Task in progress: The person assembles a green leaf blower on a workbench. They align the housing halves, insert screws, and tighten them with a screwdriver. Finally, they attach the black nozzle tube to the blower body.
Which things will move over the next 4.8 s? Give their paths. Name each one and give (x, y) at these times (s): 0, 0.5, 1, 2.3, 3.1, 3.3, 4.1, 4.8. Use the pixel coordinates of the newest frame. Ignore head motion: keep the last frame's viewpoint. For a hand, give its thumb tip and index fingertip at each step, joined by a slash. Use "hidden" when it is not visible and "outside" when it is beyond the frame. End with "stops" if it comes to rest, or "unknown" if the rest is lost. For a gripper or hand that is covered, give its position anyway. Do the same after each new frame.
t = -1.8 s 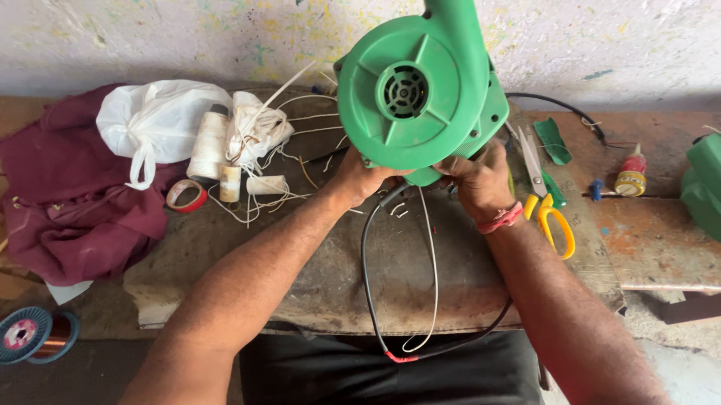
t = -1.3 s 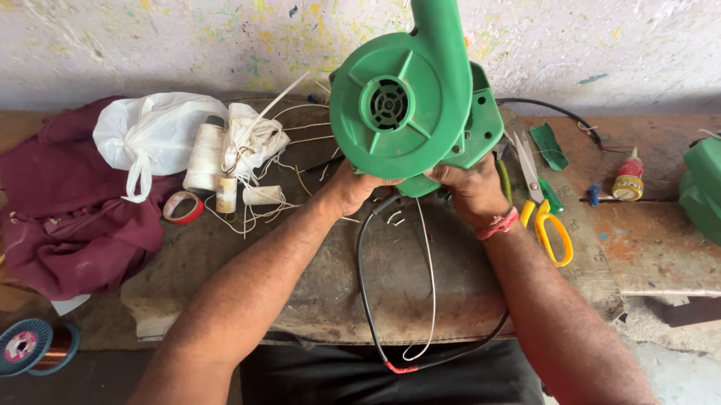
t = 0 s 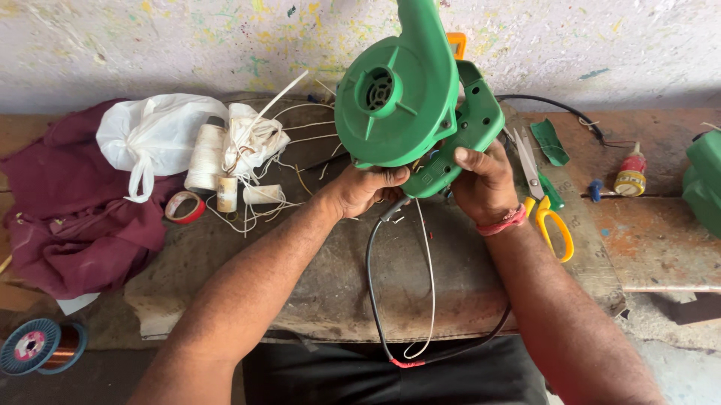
green leaf blower: (411, 107) (415, 115) (420, 113) (375, 111) (381, 114) stops
left hand: (406, 172)/(416, 160) (412, 182)/(415, 176) (413, 180)/(416, 174) (340, 146)/(347, 150) (358, 170)/(360, 156) (364, 174)/(360, 158) stops
right hand: (461, 151)/(448, 115) (462, 159)/(455, 116) (460, 158)/(456, 114) (434, 165)/(427, 144) (463, 145)/(464, 139) (441, 166)/(439, 157) (400, 195)/(400, 191) (389, 188)/(399, 183)

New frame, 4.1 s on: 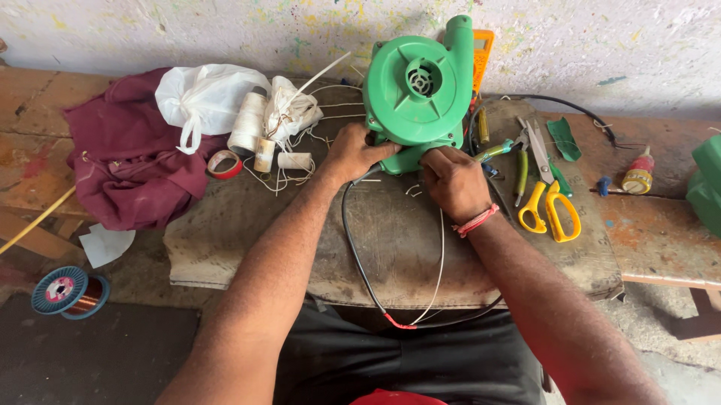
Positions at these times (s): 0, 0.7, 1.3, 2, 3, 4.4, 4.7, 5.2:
right hand: (427, 167)/(427, 163) (417, 161)/(427, 157) (421, 165)/(428, 164) (417, 164)/(429, 163) (423, 166)/(428, 161) (442, 156)/(457, 156) (513, 178)/(519, 171) (508, 175)/(503, 168)

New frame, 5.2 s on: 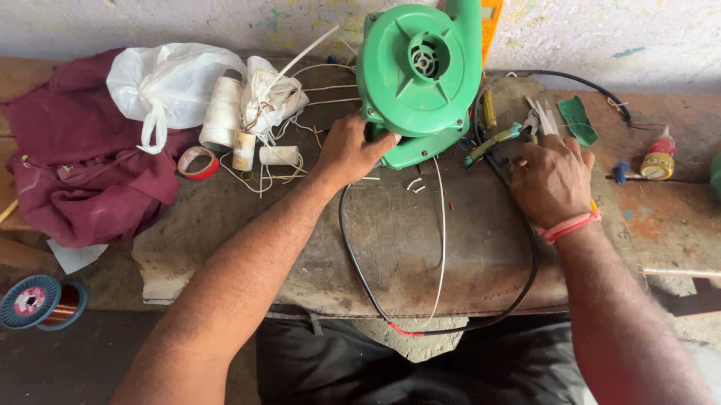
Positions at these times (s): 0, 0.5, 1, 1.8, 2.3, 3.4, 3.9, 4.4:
right hand: (519, 165)/(513, 158) (471, 129)/(472, 118) (466, 132)/(470, 125) (461, 125)/(470, 122) (549, 119)/(546, 122) (494, 91)/(486, 89) (498, 107)/(493, 101) (496, 103)/(492, 95)

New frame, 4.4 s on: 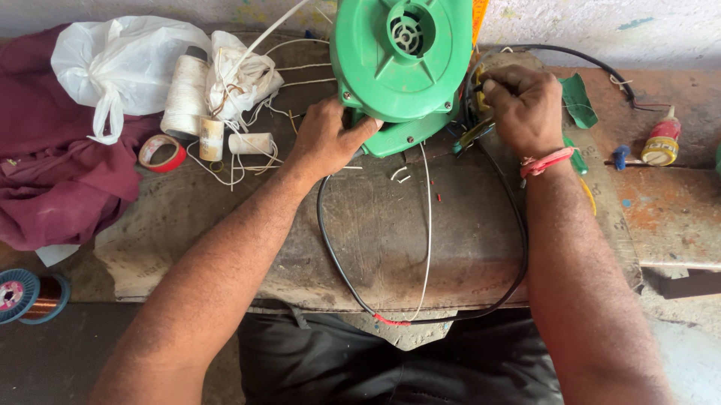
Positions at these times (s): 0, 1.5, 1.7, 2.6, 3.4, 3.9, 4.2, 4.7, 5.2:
green leaf blower: (402, 62) (401, 64) (400, 63) (398, 66) (396, 61) (350, 45) (306, 36) (340, 43) (357, 45)
green-handled screwdriver: (576, 158) (576, 158) (576, 158) (576, 158) (556, 135) (695, 114) (679, 156) (663, 194) outside
green-handled pliers: (479, 133) (479, 133) (479, 133) (479, 133) (479, 133) (479, 133) (469, 154) (543, 117) (548, 121)
left hand: (383, 120)/(370, 106) (380, 118)/(368, 104) (380, 117)/(368, 103) (372, 120)/(370, 109) (364, 117)/(371, 106) (320, 88)/(335, 89) (285, 83)/(309, 84) (306, 91)/(324, 90) (325, 98)/(339, 103)
right hand: (491, 84)/(487, 74) (456, 77)/(455, 67) (456, 74)/(461, 66) (484, 56)/(489, 61) (553, 149)/(573, 129) (686, 97)/(706, 84) (488, 147)/(463, 128) (544, 162)/(524, 149) (528, 151)/(518, 143)

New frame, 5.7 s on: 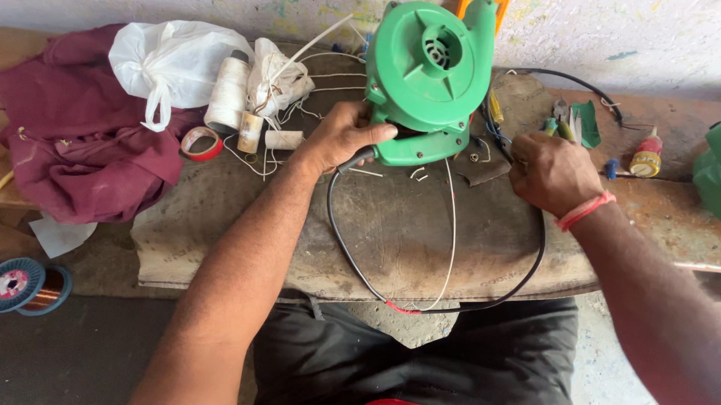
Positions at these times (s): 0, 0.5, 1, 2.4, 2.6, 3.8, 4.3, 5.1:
green-handled screwdriver: (687, 266) (579, 227) (469, 188) (471, 193) (496, 210) (462, 127) (449, 127) (451, 152)
small metal screw: hidden (418, 140) hidden hidden hidden (377, 131) stops
left hand: (387, 132)/(388, 125) (392, 149)/(394, 123) (385, 156)/(394, 126) (378, 158)/(396, 132) (385, 152)/(396, 128) (389, 148)/(394, 127) (387, 149)/(392, 128) (393, 141)/(394, 133)
right hand: (518, 162)/(518, 155) (424, 141)/(429, 138) (389, 149)/(392, 146) (386, 158)/(381, 137) (397, 179)/(387, 131) (476, 133)/(489, 114) (461, 135)/(476, 117) (468, 170)/(476, 155)

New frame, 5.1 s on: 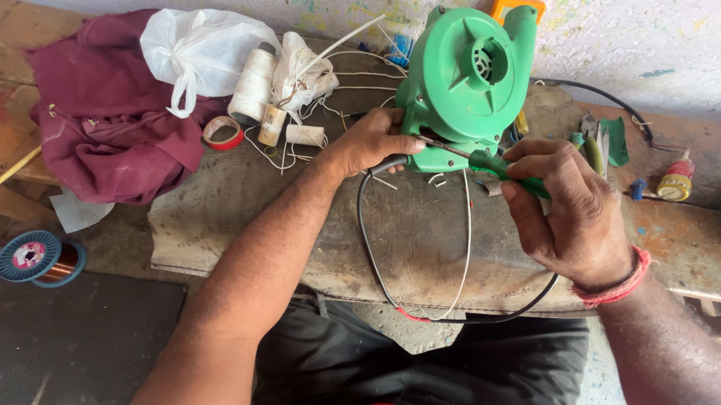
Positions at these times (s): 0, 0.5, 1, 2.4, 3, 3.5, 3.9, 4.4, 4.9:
green-handled screwdriver: (493, 164) (487, 129) (478, 134) (498, 98) (501, 110) (507, 106) (502, 111) (503, 113) (498, 116)
small metal screw: (412, 136) (412, 137) (410, 138) (438, 123) (442, 123) stops
right hand: (505, 184)/(517, 169) (471, 137)/(496, 91) (459, 138)/(488, 86) (467, 121)/(508, 53) (464, 133)/(499, 49) (466, 136)/(509, 53) (468, 144)/(503, 61) (469, 142)/(498, 61) (478, 130)/(500, 70)

